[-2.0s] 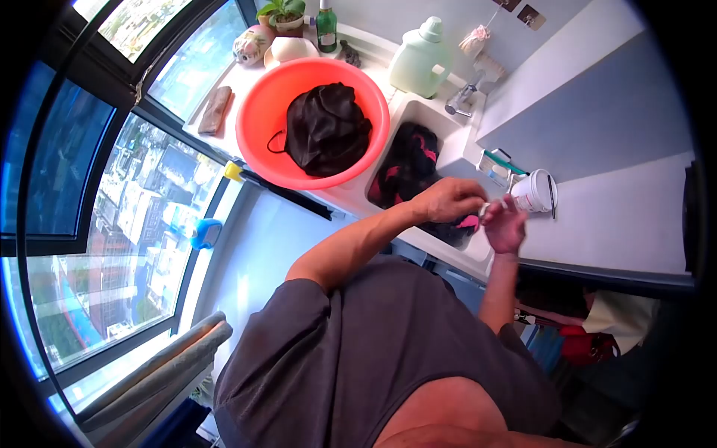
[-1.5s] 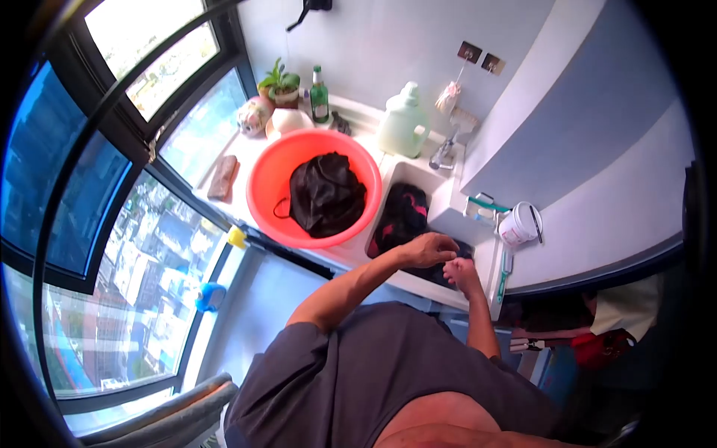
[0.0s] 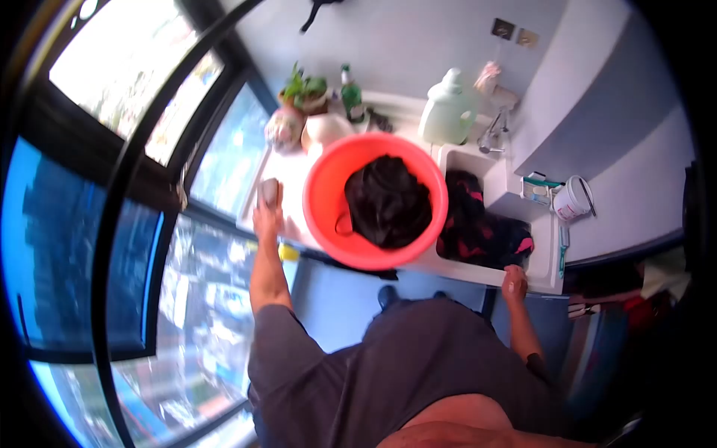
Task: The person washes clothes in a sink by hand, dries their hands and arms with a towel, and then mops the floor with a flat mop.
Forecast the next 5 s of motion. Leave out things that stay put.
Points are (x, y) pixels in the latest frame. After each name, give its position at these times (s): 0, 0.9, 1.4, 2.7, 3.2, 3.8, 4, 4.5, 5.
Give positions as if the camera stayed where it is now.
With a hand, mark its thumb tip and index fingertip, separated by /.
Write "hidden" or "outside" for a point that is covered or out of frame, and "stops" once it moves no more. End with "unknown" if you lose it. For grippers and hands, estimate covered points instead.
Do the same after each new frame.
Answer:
grey towel with orange trim: (269, 194) (324, 334) (406, 361) outside outside outside (332, 447) outside outside
left hand: (279, 208)/(263, 196) (308, 333)/(309, 323) (421, 369)/(407, 356) (326, 428)/(324, 418) (369, 426)/(349, 424) (341, 446)/(326, 431) (334, 445)/(318, 435) outside/(314, 444) outside
right hand: (510, 273)/(508, 269) (510, 238)/(509, 234) (401, 336)/(384, 330) outside (320, 434)/(315, 428) (337, 424)/(326, 417) (363, 413)/(349, 406) (342, 413)/(339, 406) outside

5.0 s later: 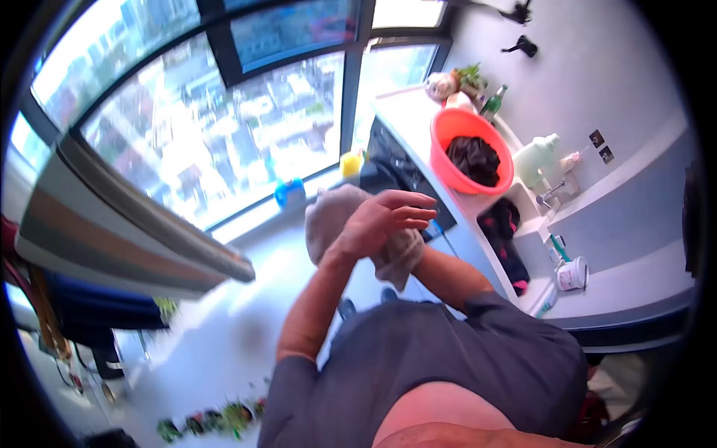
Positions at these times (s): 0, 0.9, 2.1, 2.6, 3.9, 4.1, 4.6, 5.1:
grey towel with orange trim: (353, 230) (310, 318) (356, 302) (363, 283) (241, 370) (230, 331) (230, 332) (246, 312)
left hand: (388, 212)/(422, 204) (507, 170)/(494, 159) (314, 233)/(313, 236) (321, 241)/(321, 244) (233, 311)/(237, 298) (235, 328)/(231, 297) (237, 315)/(218, 290) (252, 296)/(243, 273)
right hand: (345, 217)/(329, 212) (312, 325)/(285, 315) (339, 326)/(329, 321) (341, 302)/(337, 296) (225, 377)/(210, 359) (217, 354)/(204, 341) (151, 288)/(147, 316) (157, 263)/(161, 270)

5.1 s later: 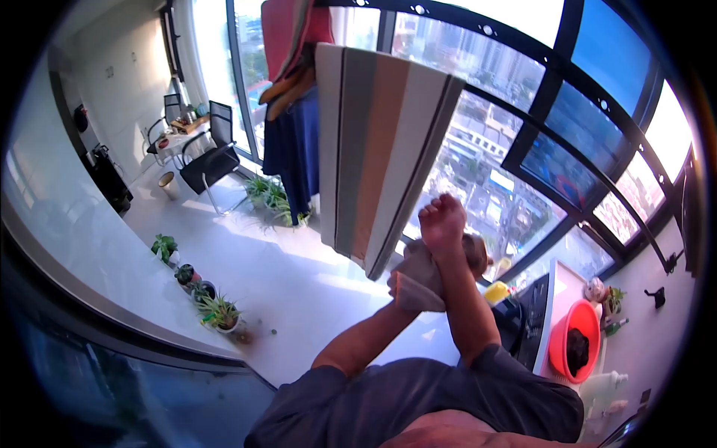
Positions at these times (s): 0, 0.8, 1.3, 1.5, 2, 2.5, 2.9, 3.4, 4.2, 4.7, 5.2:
grey towel with orange trim: (428, 274) (423, 305) (391, 261) (397, 276) (411, 294) (400, 294) (387, 271) (395, 304) (376, 292) (427, 314) (362, 310)
left hand: (454, 269)/(451, 257) (453, 315)/(456, 294) (395, 240)/(410, 233) (410, 252)/(423, 244) (422, 268)/(425, 262) (430, 283)/(424, 280) (403, 252)/(404, 244) (431, 308)/(433, 277) (404, 272)/(408, 266) (435, 249)/(440, 247) (489, 232)/(486, 244)
right hand: (446, 194)/(445, 198) (400, 216)/(399, 216) (377, 264)/(374, 240) (407, 264)/(398, 271) (402, 268)/(400, 273) (398, 278)/(391, 279) (421, 274)/(415, 270) (405, 285)/(407, 258) (427, 269)/(419, 266) (424, 292)/(409, 285) (393, 302)/(383, 297)

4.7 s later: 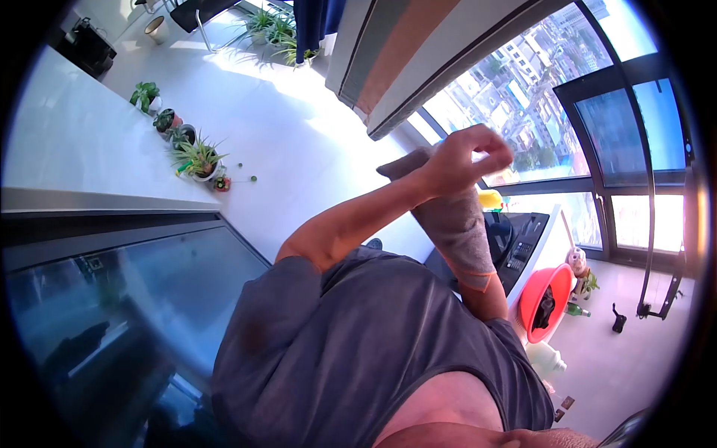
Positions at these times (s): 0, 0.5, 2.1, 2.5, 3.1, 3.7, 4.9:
grey towel with orange trim: (451, 221) (336, 200) (403, 204) (398, 214) (436, 174) (572, 282) (575, 302)
left hand: (506, 155)/(507, 153) (589, 186)/(573, 191) (459, 188)/(460, 173) (457, 188)/(465, 178) (408, 172)/(398, 148) (442, 217)/(445, 210) (487, 237)/(487, 228)
right hand: (457, 191)/(441, 176) (417, 191)/(405, 179) (484, 83)/(474, 84) (457, 45)/(459, 49) (416, 121)/(414, 107) (470, 216)/(459, 206) (516, 268)/(514, 257)

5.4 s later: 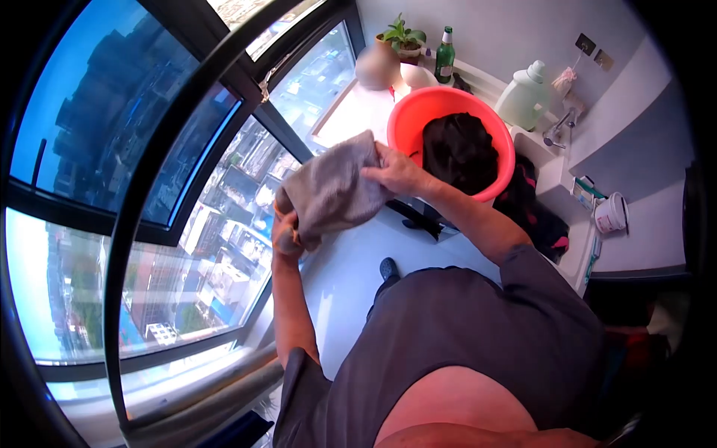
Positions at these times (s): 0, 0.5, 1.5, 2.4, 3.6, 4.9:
grey towel with orange trim: (334, 188) (349, 142) (339, 136) (339, 136) (339, 136) hidden
left hand: (299, 204)/(297, 185) (322, 158)/(324, 161) (361, 301)/(361, 301) (365, 340)/(368, 342) (393, 407)/(396, 406) outside/(392, 447)
right hand: (363, 170)/(358, 150) (420, 198)/(421, 184) (617, 349)/(634, 328) unknown

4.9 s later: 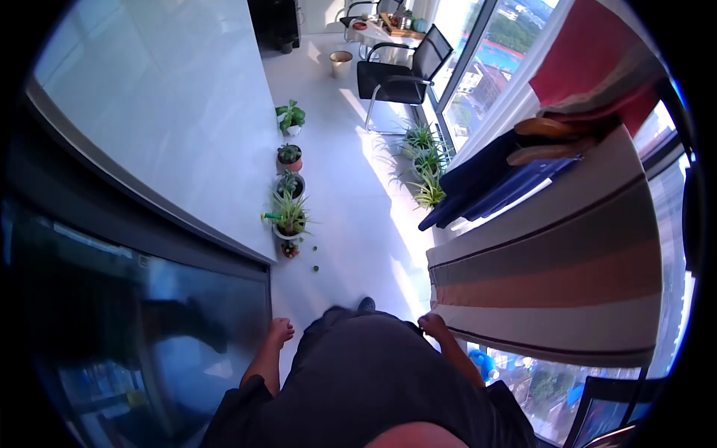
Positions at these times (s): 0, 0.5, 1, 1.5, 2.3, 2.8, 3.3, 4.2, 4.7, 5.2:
left hand: (288, 319)/(290, 320) (294, 303)/(295, 305) (278, 224)/(280, 228) (296, 160)/(297, 164) (286, 85)/(287, 87) (282, 74)/(285, 73) (275, 56)/(277, 57) (255, 46)/(256, 46) (195, 56)/(195, 53) (169, 70)/(170, 70)
right hand: (419, 321)/(419, 325) (390, 250)/(392, 253) (392, 197)/(393, 202) (403, 151)/(404, 157) (375, 76)/(378, 82) (357, 48)/(359, 50) (312, 20)/(312, 20) (244, 25)/(246, 25) (225, 35)/(226, 36) (181, 59)/(182, 58)

